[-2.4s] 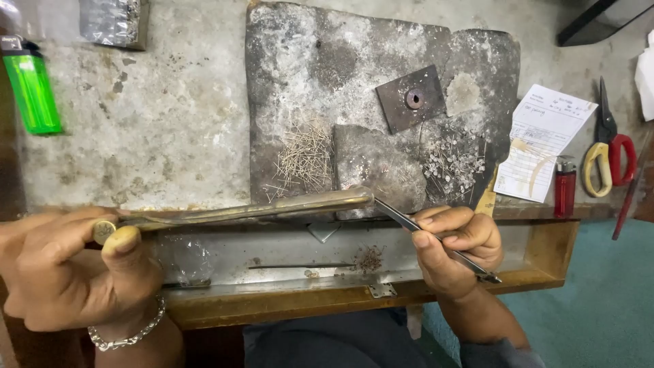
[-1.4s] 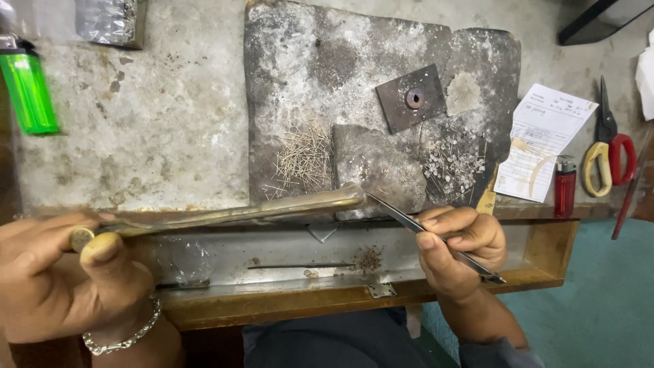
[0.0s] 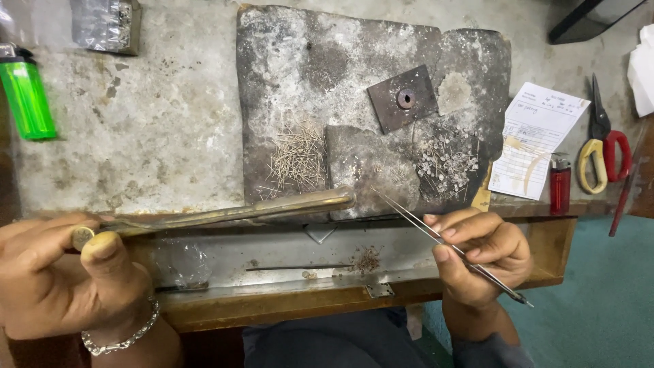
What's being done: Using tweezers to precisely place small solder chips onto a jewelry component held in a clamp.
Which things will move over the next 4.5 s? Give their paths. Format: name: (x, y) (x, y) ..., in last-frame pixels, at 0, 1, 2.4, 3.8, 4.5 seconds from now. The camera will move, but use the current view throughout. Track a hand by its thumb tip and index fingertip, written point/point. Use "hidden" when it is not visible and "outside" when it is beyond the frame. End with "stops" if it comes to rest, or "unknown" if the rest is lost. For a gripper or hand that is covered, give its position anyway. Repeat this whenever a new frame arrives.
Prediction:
steel tweezers: (455, 249) (439, 251) (428, 238) stops
left hand: (104, 232)/(103, 238) (105, 236)/(93, 232) stops
right hand: (442, 250)/(469, 258) (423, 252)/(452, 259) (413, 235)/(440, 243) stops

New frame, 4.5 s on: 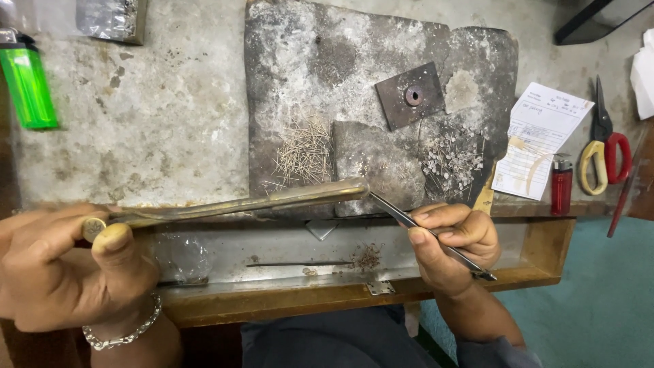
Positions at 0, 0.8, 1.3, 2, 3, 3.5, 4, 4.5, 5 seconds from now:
brass soldering torch: (228, 208) (209, 207) (209, 207) (214, 206) (225, 207) (226, 210) (225, 210) stops
steel tweezers: (432, 236) (464, 226) (457, 224) (451, 245) (435, 244) (433, 238) stops
left hand: (111, 225)/(98, 226) (88, 229)/(87, 236) (92, 228)/(86, 234) (98, 224)/(94, 228) (113, 227)/(109, 228) (112, 229)/(105, 232) (110, 228)/(111, 245) (111, 230)/(108, 239) (106, 224)/(106, 238)
right hand: (417, 233)/(444, 242) (455, 224)/(482, 232) (444, 222)/(476, 231) (433, 246)/(466, 253) (422, 245)/(451, 251) (417, 235)/(445, 241) stops

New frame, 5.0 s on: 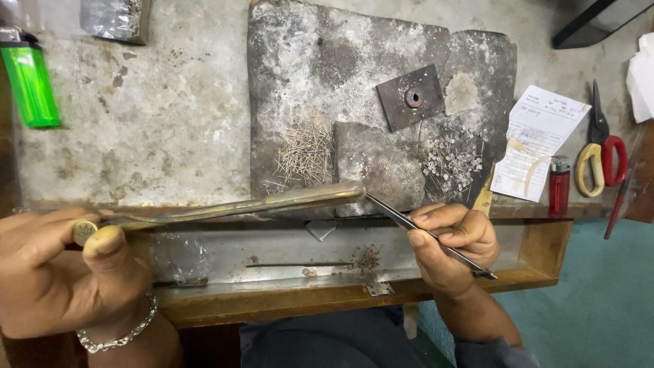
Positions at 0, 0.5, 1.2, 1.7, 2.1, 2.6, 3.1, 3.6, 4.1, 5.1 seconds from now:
brass soldering torch: (222, 210) (220, 212) (219, 209) (222, 209) (233, 210) (233, 208) (234, 208) (233, 209) (243, 209) (246, 208)
steel tweezers: (431, 237) (460, 225) (457, 223) (453, 251) (442, 260) (432, 253) (423, 247) (429, 264) stops
left hand: (108, 222)/(107, 237) (112, 222)/(113, 230) (111, 220)/(110, 226) (115, 220)/(113, 230) (118, 227)/(101, 222) (118, 225)/(99, 223) (120, 227)/(103, 224) (119, 225)/(100, 223) (131, 223)/(112, 216) (134, 221)/(116, 216)
right hand: (415, 236)/(444, 241) (451, 223)/(479, 233) (443, 224)/(478, 231) (436, 249)/(468, 259) (422, 251)/(447, 270) (418, 253)/(446, 265) (407, 248)/(436, 258) (406, 261)/(437, 271) stops

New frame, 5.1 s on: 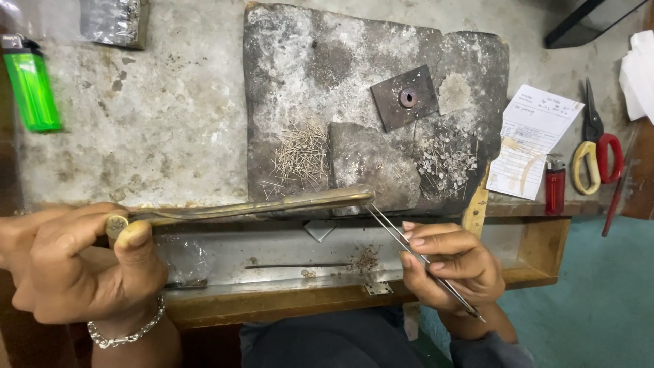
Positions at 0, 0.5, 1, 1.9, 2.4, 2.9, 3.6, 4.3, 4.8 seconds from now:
steel tweezers: (427, 264) (441, 251) (444, 253) (446, 238) (445, 237) (445, 238) (454, 227) (449, 223) (452, 247)
right hand: (403, 259)/(431, 266) (420, 251)/(449, 259) (425, 249)/(455, 263) (429, 236)/(457, 239) (427, 235)/(454, 239) (427, 235)/(455, 239) (443, 225)/(472, 236) (437, 222)/(470, 231) (436, 249)/(467, 252)

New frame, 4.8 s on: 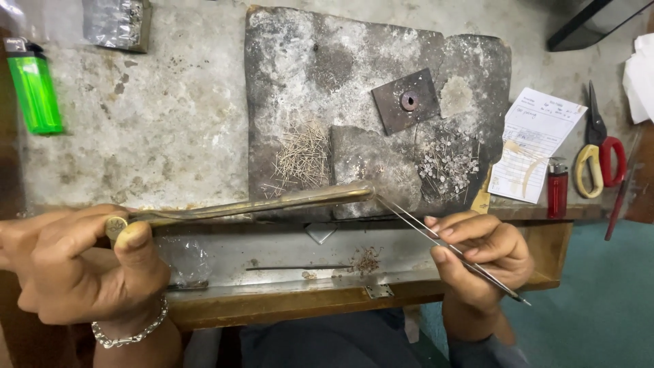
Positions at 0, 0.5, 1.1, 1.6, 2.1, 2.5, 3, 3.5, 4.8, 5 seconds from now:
steel tweezers: (453, 250) (442, 256) (446, 239) (444, 239) (446, 241) (445, 240) (453, 229) (452, 226) (445, 260) (443, 258)
left hand: (128, 224)/(110, 220) (144, 214)/(130, 216) (144, 218)/(127, 217) (135, 223)/(119, 219) (137, 223)/(121, 220) (140, 223)/(121, 220) (121, 229)/(106, 226) (126, 230)/(109, 227) (121, 225)/(110, 223) (121, 228)/(104, 228)
right hand: (437, 253)/(468, 256) (430, 265)/(460, 267) (427, 237)/(458, 241) (426, 238)/(457, 240) (427, 239)/(456, 239) (427, 239)/(456, 240) (444, 227)/(473, 238) (440, 226)/(472, 235) (427, 261)/(458, 266) (426, 260)/(455, 266)

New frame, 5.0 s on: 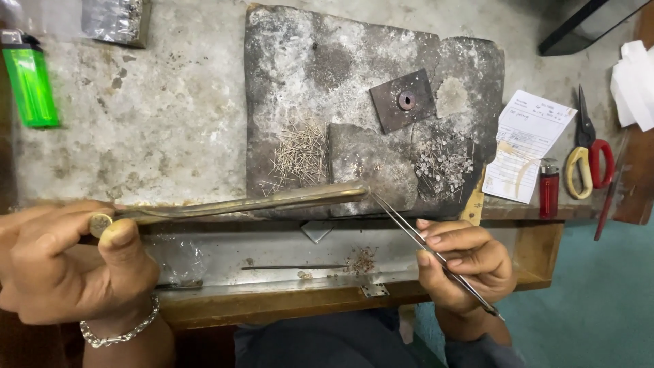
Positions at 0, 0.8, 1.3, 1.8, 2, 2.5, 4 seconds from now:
steel tweezers: (438, 257) (433, 263) (432, 238) stops
left hand: (117, 223)/(100, 224) (125, 216)/(109, 217) (119, 218)/(102, 216) (124, 220)/(109, 220) (124, 217)/(107, 220) (130, 220)/(113, 218) (130, 219)/(109, 218)
right hand: (422, 258)/(451, 264) (413, 265)/(440, 269) (423, 241)/(451, 250) (411, 234)/(441, 245) stops

